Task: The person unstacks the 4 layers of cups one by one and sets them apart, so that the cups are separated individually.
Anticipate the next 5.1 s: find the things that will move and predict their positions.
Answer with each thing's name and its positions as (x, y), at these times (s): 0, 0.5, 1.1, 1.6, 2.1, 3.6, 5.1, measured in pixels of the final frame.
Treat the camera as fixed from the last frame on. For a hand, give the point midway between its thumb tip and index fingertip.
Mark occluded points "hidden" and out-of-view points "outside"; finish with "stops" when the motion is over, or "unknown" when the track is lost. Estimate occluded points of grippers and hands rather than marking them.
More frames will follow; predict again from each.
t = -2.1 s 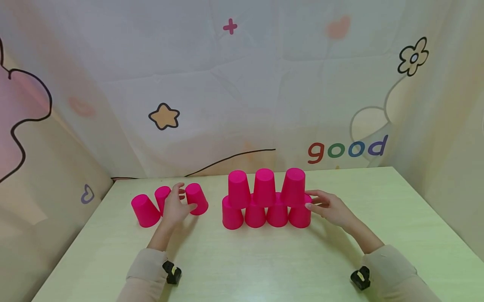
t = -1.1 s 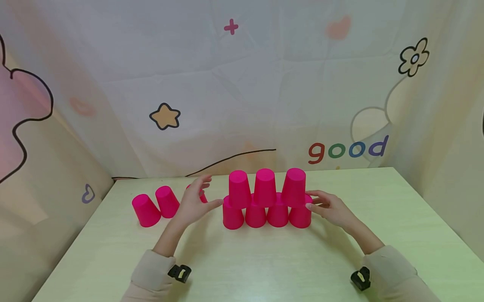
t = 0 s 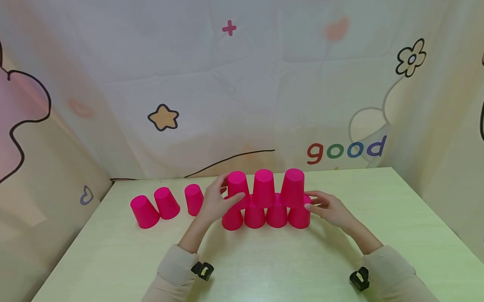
pink plastic cup: (238, 190) (235, 190) (225, 191) (214, 193) (200, 196) (149, 214) (125, 224)
left hand: (243, 183) (240, 182) (230, 183) (219, 185) (207, 188) (158, 203) (134, 213)

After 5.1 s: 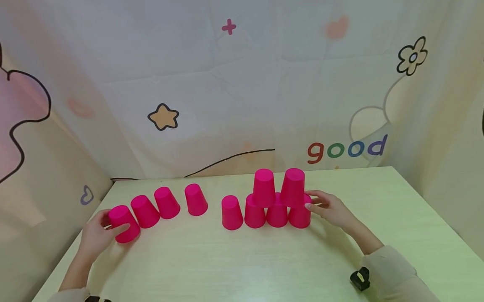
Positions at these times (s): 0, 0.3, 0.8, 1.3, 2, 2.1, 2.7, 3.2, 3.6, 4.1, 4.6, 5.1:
left hand: (135, 213) (134, 214) (130, 211) (132, 203) (152, 194) (155, 193) (177, 191) (200, 190) (216, 189) (231, 185) (245, 183) (257, 180)

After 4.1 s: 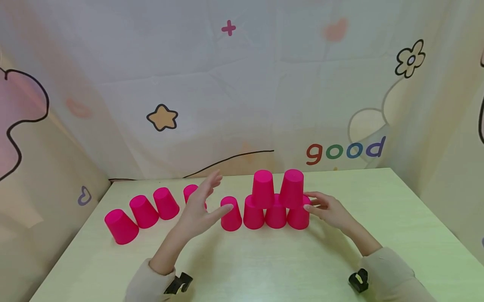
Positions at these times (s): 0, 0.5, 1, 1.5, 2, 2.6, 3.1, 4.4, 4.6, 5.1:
pink plastic cup: (263, 189) (263, 189) (263, 189) (263, 188) (263, 189) (259, 190) (256, 191) (226, 194) (219, 199) (203, 205)
left hand: (230, 186) (244, 184) (257, 181) (264, 182) (267, 183) (263, 184) (261, 186) (233, 189) (226, 192) (210, 199)

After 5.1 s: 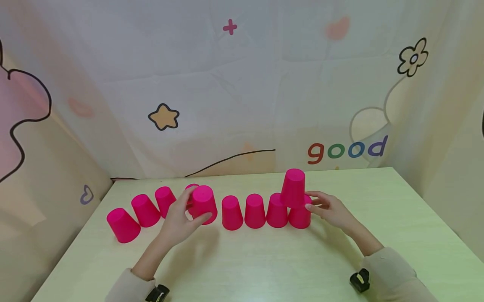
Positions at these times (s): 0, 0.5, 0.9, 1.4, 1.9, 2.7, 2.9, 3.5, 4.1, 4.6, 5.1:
pink plastic cup: (204, 205) (190, 209) (181, 209) (178, 214) stops
left hand: (212, 198) (197, 202) (188, 202) (184, 204) (185, 206) (182, 196) (185, 193) (202, 188) (222, 186) (245, 180) (262, 176)

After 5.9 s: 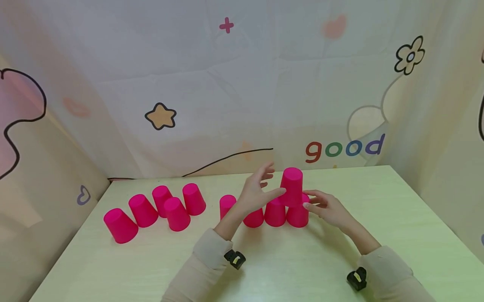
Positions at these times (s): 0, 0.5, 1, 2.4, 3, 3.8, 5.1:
pink plastic cup: (291, 186) (291, 186) (291, 186) (277, 184) (264, 184) (241, 187) (208, 191)
left hand: (280, 174) (289, 178) (292, 179) (280, 178) (267, 178) (245, 181) (212, 186)

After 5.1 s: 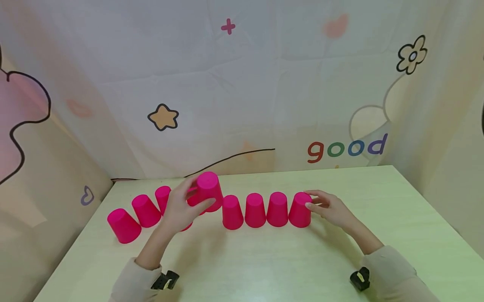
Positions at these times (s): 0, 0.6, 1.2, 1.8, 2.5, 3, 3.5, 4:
pink plastic cup: (210, 191) (187, 195) (163, 198) (150, 202) (152, 215) (156, 221) stops
left hand: (214, 186) (194, 189) (171, 191) (159, 194) (160, 206) (163, 212) (155, 206) (160, 199)

